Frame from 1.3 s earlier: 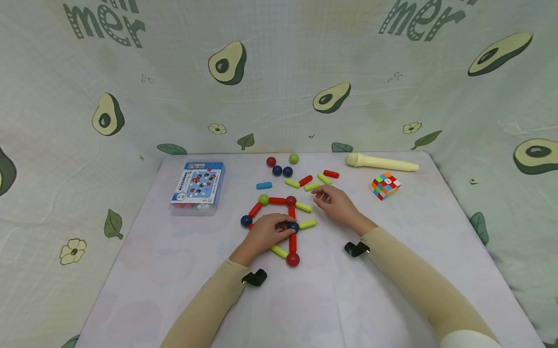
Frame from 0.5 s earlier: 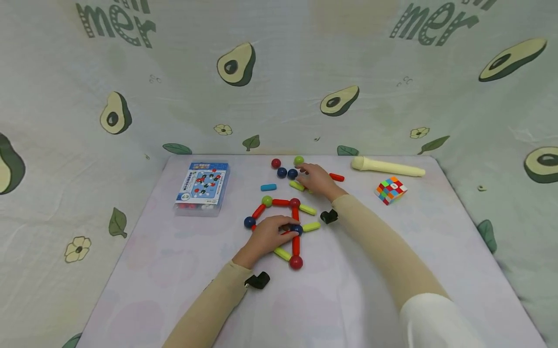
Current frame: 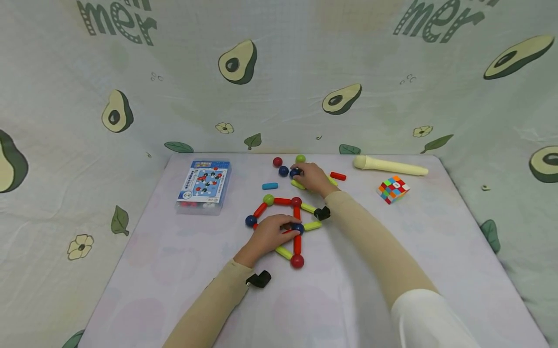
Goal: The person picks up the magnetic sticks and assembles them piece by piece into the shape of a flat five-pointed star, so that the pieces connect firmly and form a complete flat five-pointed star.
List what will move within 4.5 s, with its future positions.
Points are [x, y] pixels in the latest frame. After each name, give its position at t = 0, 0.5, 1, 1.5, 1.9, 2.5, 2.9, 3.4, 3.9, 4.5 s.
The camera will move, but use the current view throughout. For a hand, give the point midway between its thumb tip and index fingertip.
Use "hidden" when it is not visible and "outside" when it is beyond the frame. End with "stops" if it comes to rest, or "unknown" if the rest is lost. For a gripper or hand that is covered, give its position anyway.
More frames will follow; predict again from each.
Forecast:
dark blue magnetic ball: [295, 173] [298, 174] [311, 190] [323, 211] stops
left hand: [301, 231] [302, 231] [301, 231] [300, 228] [304, 209] [311, 211] [311, 210] [312, 215] [313, 230] [310, 229]
right hand: [294, 173] [298, 175] [311, 192] [323, 214] [324, 217] stops

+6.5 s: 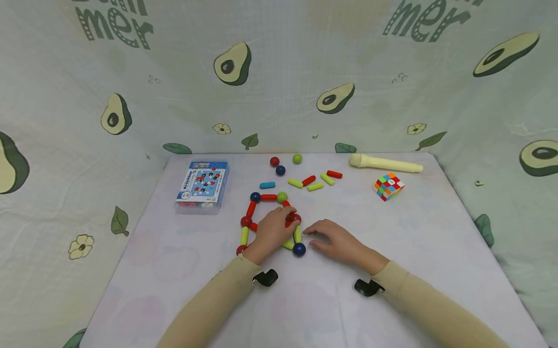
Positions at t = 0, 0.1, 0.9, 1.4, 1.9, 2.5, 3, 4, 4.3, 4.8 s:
dark blue magnetic ball: [299, 249] [299, 249] [296, 254] [296, 258] stops
lime green magnetic stick: [315, 187] [315, 187] [315, 193] [315, 220] stops
lime green magnetic stick: [328, 179] [328, 179] [328, 179] [328, 179] [328, 179] [328, 179] [328, 179] [326, 182] [324, 194] [313, 209]
left hand: [298, 219] [300, 220] [300, 223] [301, 227] [304, 230] stops
right hand: [310, 241] [315, 229] [318, 195] [314, 223] [313, 228] [312, 228] [316, 210] [329, 185] [327, 198] [316, 213]

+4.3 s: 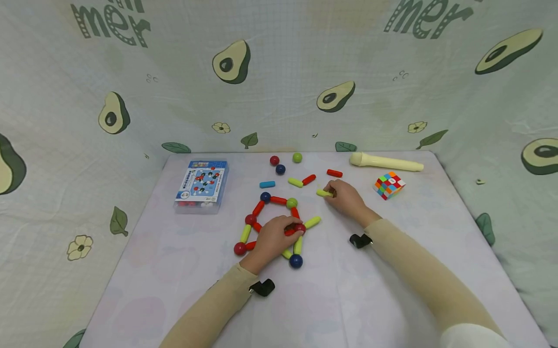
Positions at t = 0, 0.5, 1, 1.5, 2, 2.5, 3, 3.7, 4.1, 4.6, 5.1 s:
lime green magnetic stick: [324, 193] [313, 209] [306, 206] stops
lime green magnetic ball: [297, 158] [297, 158] [297, 158] [297, 158] [297, 158] [297, 158] [297, 158] [296, 159] [297, 163] [299, 169] [305, 174]
right hand: [328, 197] [317, 213] [309, 210] [309, 210] [311, 199] [310, 174] [305, 159] [298, 161] [297, 164] [300, 168] [307, 174]

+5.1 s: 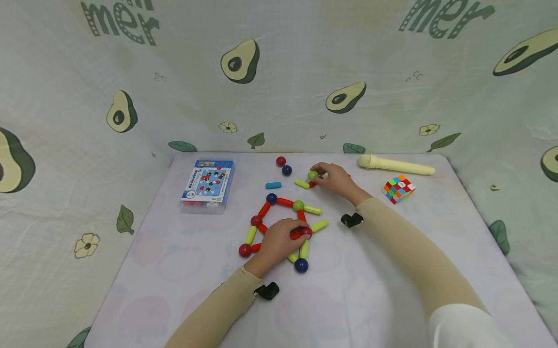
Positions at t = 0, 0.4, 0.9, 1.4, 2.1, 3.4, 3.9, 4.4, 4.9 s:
dark blue magnetic ball: [301, 265] [301, 265] [301, 265] [301, 265] [301, 265] [299, 267] [301, 268] [301, 267] [272, 263]
lime green magnetic stick: [319, 225] [319, 225] [319, 225] [319, 225] [319, 225] [317, 225] [320, 226] [323, 227] [312, 238]
lime green magnetic stick: [312, 210] [312, 210] [312, 210] [312, 210] [313, 210] [314, 212] [317, 213] [319, 213] [317, 225]
lime green magnetic ball: [313, 176] [324, 193] [333, 217] [331, 219] [332, 218] [327, 215] [332, 218] [335, 219] [328, 237]
left hand: [311, 234] [311, 234] [311, 234] [309, 232] [315, 211] [315, 214] [306, 212] [313, 240] [300, 242]
right hand: [314, 175] [325, 195] [334, 218] [332, 219] [332, 220] [328, 218] [332, 220] [334, 222] [330, 241]

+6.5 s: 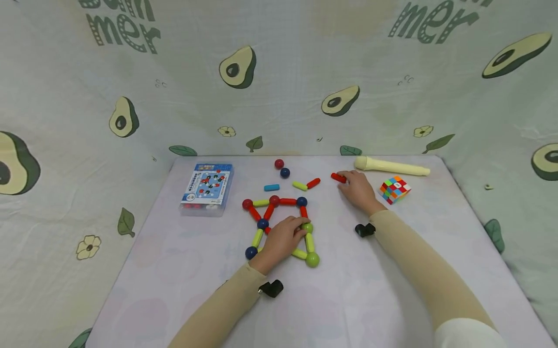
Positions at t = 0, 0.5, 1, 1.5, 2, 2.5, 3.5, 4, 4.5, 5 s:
red magnetic stick: [338, 178] [334, 201] [321, 221] stops
red magnetic stick: [313, 183] [313, 183] [313, 183] [313, 183] [313, 183] [313, 183] [329, 184] [336, 189] [324, 206] [316, 208]
lime green magnetic stick: [300, 186] [300, 186] [300, 186] [300, 186] [300, 186] [300, 186] [317, 184] stops
right hand: [342, 181] [336, 203] [324, 225] [321, 225] [320, 223] [323, 197] [330, 185] [338, 190] [325, 207] [319, 210]

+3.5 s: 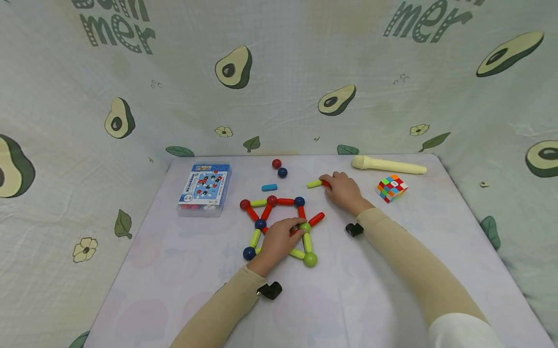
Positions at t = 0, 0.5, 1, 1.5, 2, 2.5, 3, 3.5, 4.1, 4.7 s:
red magnetic stick: [326, 184] [334, 188] [322, 205] [313, 208] stops
right hand: [327, 185] [335, 190] [323, 206] [317, 210] [328, 209] [326, 220] [327, 224] [326, 223] [318, 193] [293, 174]

